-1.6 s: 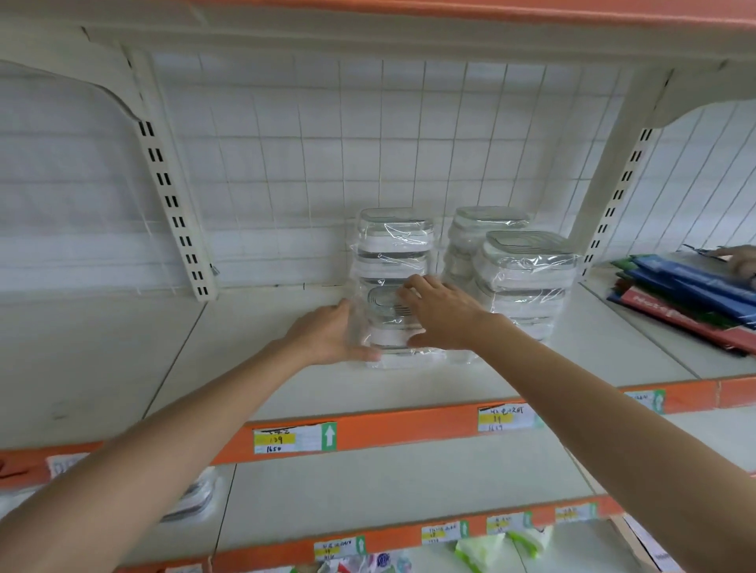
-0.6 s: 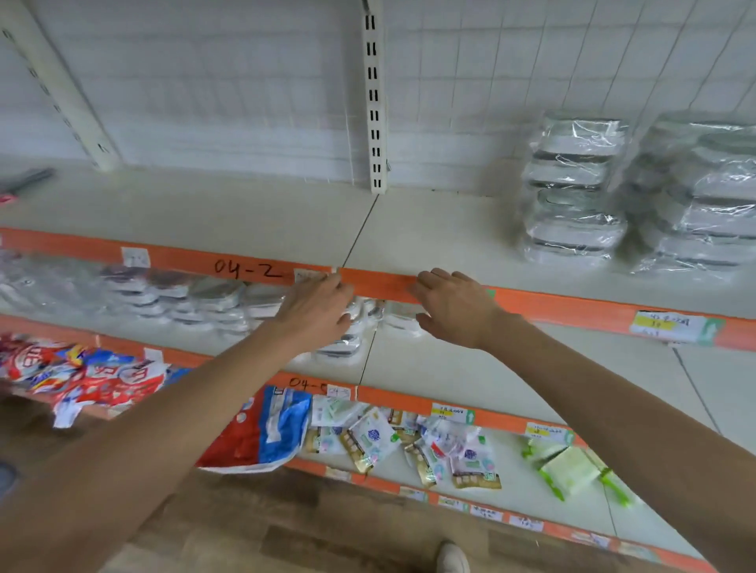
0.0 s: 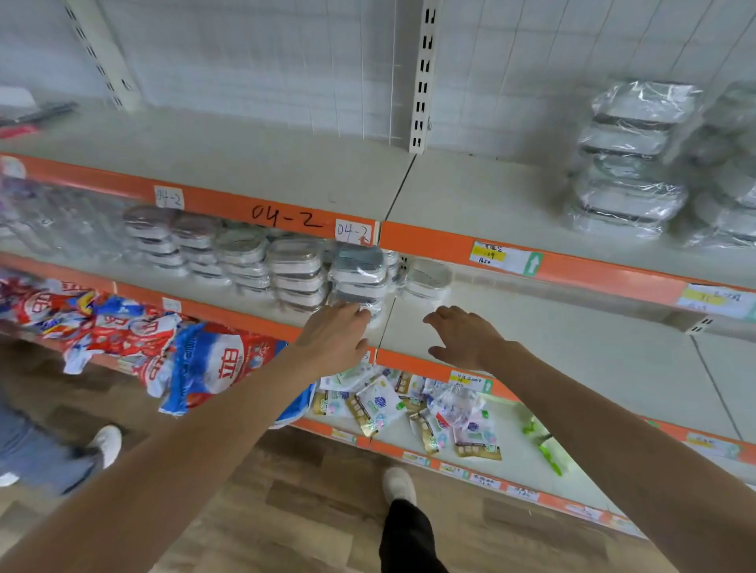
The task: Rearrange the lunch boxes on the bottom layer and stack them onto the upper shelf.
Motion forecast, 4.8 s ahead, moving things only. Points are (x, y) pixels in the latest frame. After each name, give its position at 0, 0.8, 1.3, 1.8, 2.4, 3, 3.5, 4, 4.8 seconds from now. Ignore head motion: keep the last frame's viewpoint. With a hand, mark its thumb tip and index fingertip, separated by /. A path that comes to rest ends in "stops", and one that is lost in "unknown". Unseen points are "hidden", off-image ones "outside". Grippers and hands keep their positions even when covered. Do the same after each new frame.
wrapped lunch box with green lid: (428, 276) (425, 279) (474, 315) (466, 329) (467, 352) (504, 337) (607, 211) (655, 145) (652, 170)
wrapped lunch box with green lid: (425, 294) (425, 294) (427, 291) (430, 311) (422, 340) (422, 305) (496, 169) (575, 116) (668, 130)
left hand: (371, 328)/(367, 314) (417, 314)/(416, 294) (430, 307)/(432, 275) (434, 327)/(433, 289) (416, 358)/(426, 315) (414, 333)/(432, 261) (493, 202)/(502, 123) (595, 141)/(574, 81) (693, 145)/(694, 84)
right hand: (426, 343)/(422, 310) (424, 298)/(438, 263) (467, 332)/(490, 302) (459, 343)/(482, 315) (461, 372)/(482, 340) (500, 379)/(524, 302) (598, 254)/(630, 174) (647, 174)/(655, 120) (728, 141)/(733, 74)

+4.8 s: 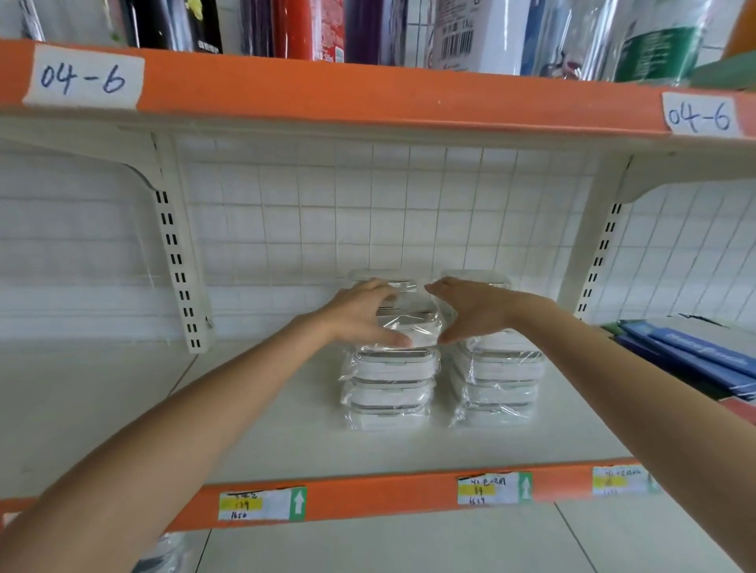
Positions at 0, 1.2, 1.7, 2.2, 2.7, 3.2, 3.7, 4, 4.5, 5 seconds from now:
wrapped lunch box with blue lid: (130, 516) (130, 516) (130, 516) (130, 516) (130, 516) (117, 523) (187, 526) (238, 537) outside outside
wrapped lunch box with blue lid: (136, 547) (136, 547) (136, 547) (136, 547) (136, 547) (136, 547) (131, 536) (158, 524) outside outside
left hand: (411, 342)/(402, 286) (303, 391)/(300, 360) outside/(52, 549) outside outside outside outside/(119, 515) (154, 570)/(156, 491) outside/(142, 538) outside
right hand: (435, 337)/(423, 280) (355, 351)/(347, 303) (187, 502)/(175, 463) outside outside (103, 568)/(131, 488) outside/(196, 498) outside/(248, 509) outside/(232, 554) outside

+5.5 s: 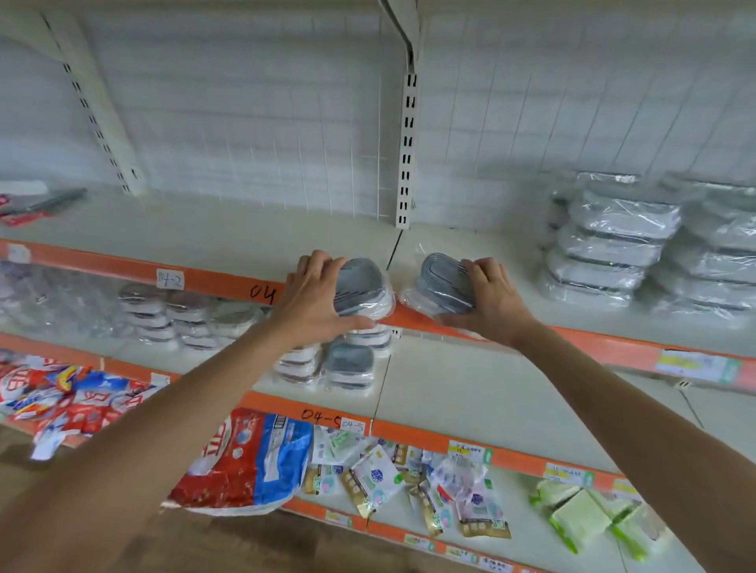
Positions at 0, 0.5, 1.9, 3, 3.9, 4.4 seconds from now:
wrapped lunch box with blue lid: (443, 286) (444, 257) (478, 247) stops
wrapped lunch box with blue lid: (360, 291) (413, 231) (480, 216) (481, 223) stops
left hand: (377, 325)/(348, 257) (424, 256)/(406, 210) (474, 240)/(471, 195) (319, 286)/(313, 281) (287, 407)/(287, 383) (313, 393)/(312, 374)
right hand: (435, 321)/(460, 263) (443, 279)/(454, 229) (491, 240)/(489, 208) (371, 272)/(366, 263) (340, 412)/(344, 377) (348, 379)/(359, 340)

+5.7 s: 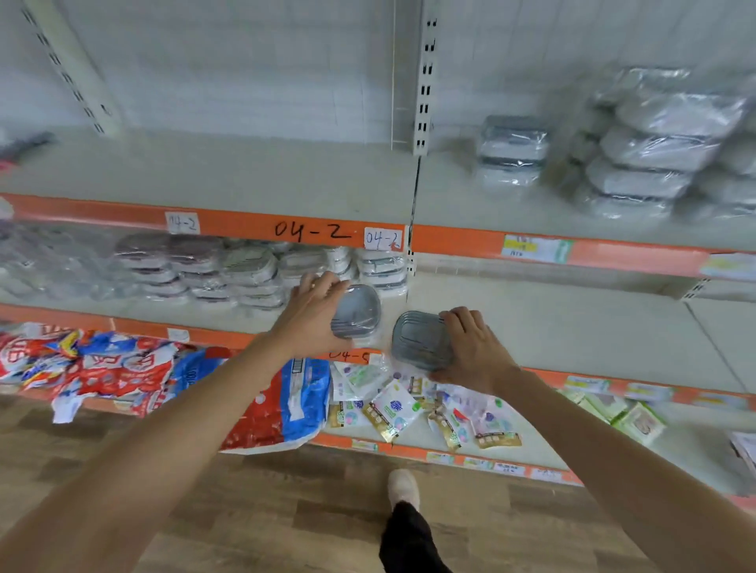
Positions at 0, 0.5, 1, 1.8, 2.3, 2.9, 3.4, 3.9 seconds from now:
wrapped lunch box with blue lid: (421, 339) (470, 200) (526, 94) (523, 118) stops
wrapped lunch box with blue lid: (354, 313) (391, 184) (435, 103) (536, 83) (526, 83) (534, 79) stops
left hand: (357, 345)/(351, 278) (403, 208)/(392, 148) (445, 119)/(431, 77) (548, 95)/(543, 60) (507, 110)/(489, 74) (509, 115)/(486, 99) (418, 167)/(409, 156) (316, 254)/(314, 239)
right hand: (426, 372)/(437, 312) (470, 233)/(488, 173) (526, 114)/(535, 66) (586, 78)/(575, 33) (538, 98)/(541, 65) (543, 86)/(544, 57) (467, 148)/(447, 133) (390, 241)/(371, 223)

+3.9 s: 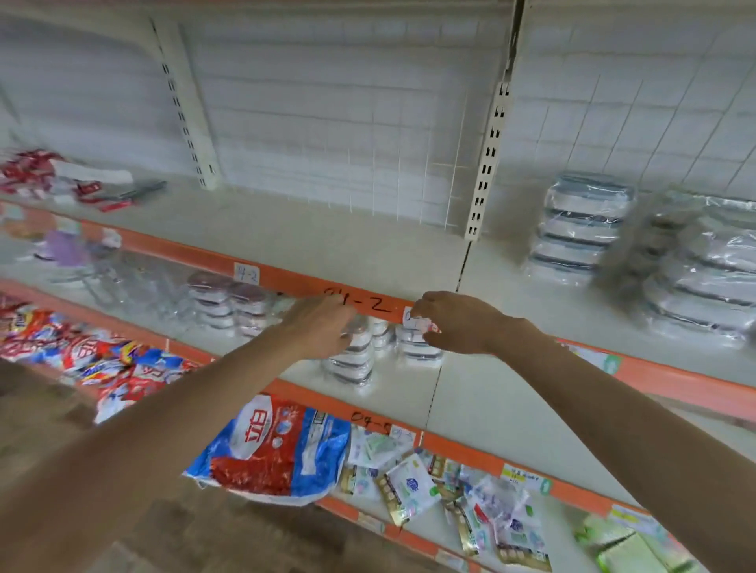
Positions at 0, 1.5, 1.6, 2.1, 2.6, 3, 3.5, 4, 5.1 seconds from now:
wrapped lunch box with blue lid: (413, 332) (413, 332) (410, 329) (440, 369) (449, 386) (444, 411) (515, 416) (555, 294) (553, 312)
wrapped lunch box with blue lid: (417, 334) (417, 334) (417, 334) (424, 330) (422, 353) (394, 386) (417, 375) (482, 266) (555, 274)
left hand: (353, 329)/(354, 314) (405, 339)/(403, 320) (405, 336)/(403, 319) (430, 346)/(423, 308) (419, 377)/(423, 329) (392, 414)/(402, 356) (411, 420)/(424, 337) (493, 302)/(471, 238) (540, 303)/(536, 241)
right hand: (424, 330)/(409, 308) (417, 338)/(421, 295) (416, 337)/(423, 296) (441, 383)/(455, 341) (445, 405)/(464, 367) (438, 435)/(459, 393) (501, 456)/(530, 376) (546, 324)/(567, 264) (579, 294)/(557, 255)

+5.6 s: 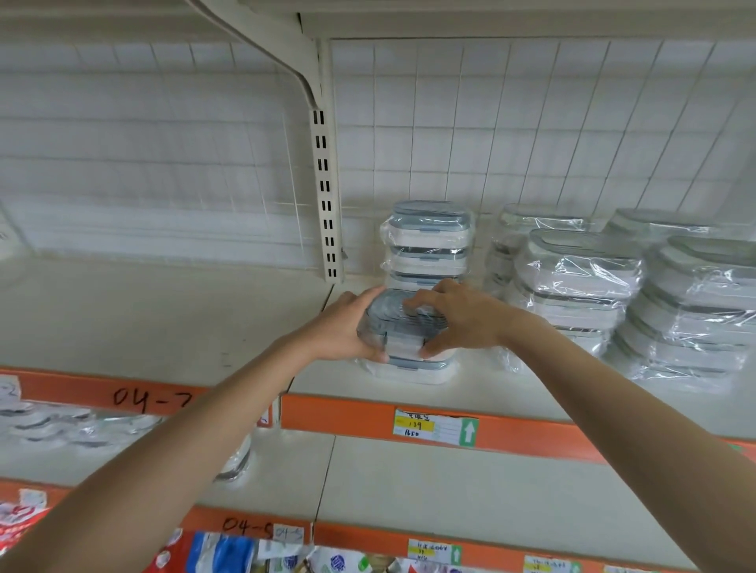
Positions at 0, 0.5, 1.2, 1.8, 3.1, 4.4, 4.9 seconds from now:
wrapped lunch box with blue lid: (405, 323) (409, 330) (439, 333) (398, 325) (417, 316) (407, 333) hidden
left hand: (390, 361)/(384, 282) (365, 311)/(367, 290) (370, 370)/(371, 314) (377, 358)/(367, 314) (402, 338)/(382, 330) (181, 567)/(182, 526) (265, 454)/(260, 433)
right hand: (415, 353)/(402, 303) (445, 319)/(388, 301) (421, 348)/(442, 311) (402, 370)/(402, 295) (428, 350)/(421, 289) (267, 557)/(267, 494) (305, 445)/(309, 405)

